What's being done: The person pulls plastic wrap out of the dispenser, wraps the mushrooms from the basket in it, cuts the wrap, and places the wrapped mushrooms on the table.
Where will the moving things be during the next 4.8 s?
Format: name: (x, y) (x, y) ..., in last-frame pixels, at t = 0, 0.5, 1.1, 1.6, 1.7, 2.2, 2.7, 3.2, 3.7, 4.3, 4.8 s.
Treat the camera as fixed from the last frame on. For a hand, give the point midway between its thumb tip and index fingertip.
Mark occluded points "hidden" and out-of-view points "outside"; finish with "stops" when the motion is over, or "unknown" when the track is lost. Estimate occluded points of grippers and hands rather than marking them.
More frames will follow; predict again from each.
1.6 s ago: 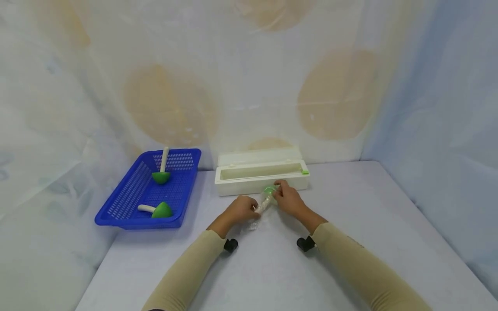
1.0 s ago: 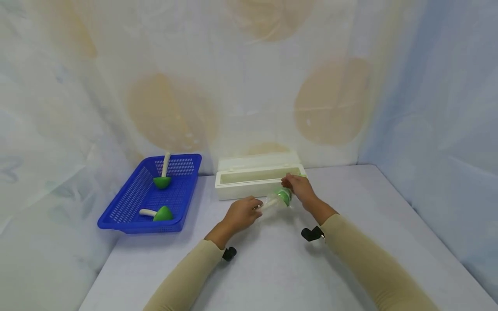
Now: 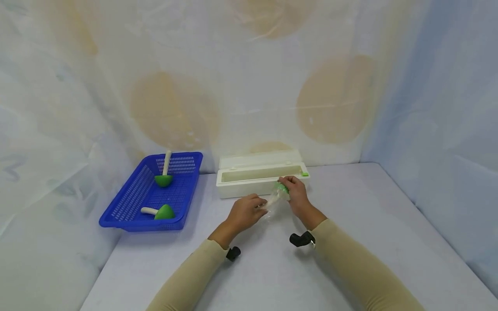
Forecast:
green-capped toy mushroom in plastic wrap: (275, 198) (277, 199) (272, 196) (272, 197) (274, 197) (281, 199) (280, 201) (274, 200) (274, 198) (327, 206) (373, 212)
left hand: (271, 208) (272, 209) (261, 203) (268, 206) (269, 206) (272, 217) (268, 220) (268, 216) (267, 214) (242, 199) (224, 185)
right hand: (284, 178) (283, 181) (278, 181) (277, 182) (280, 182) (284, 179) (284, 180) (280, 181) (285, 182) (329, 182) (364, 192)

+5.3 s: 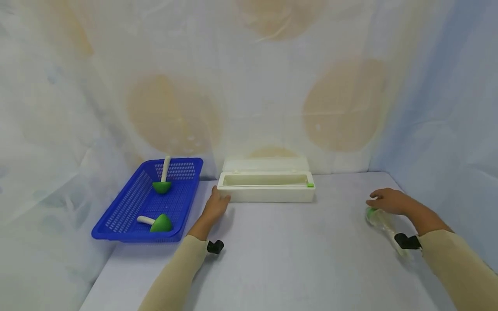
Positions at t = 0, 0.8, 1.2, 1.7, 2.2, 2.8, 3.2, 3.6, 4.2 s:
left hand: (225, 191) (224, 187) (225, 189) (226, 189) (226, 189) (225, 190) (228, 185) (249, 180) (258, 186)
right hand: (370, 199) (314, 184) (310, 185) (272, 187) (240, 190) (229, 194) (258, 186) (296, 178) (290, 183)

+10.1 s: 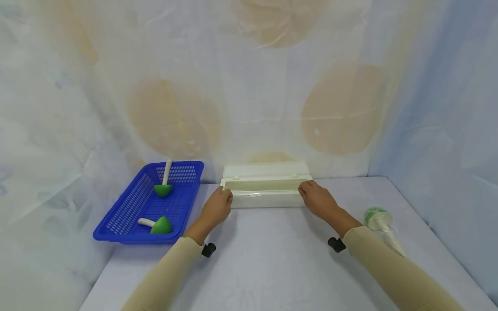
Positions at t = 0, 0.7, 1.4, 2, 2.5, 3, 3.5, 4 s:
clear plastic wrap sheet: (265, 193) (266, 191) (266, 194) (265, 181) (265, 184) (264, 184) (267, 184) hidden
left hand: (235, 198) (235, 195) (233, 199) (232, 177) (232, 183) (229, 181) (231, 179) unknown
right hand: (303, 192) (306, 190) (307, 192) (305, 174) (305, 179) (306, 177) (309, 177) unknown

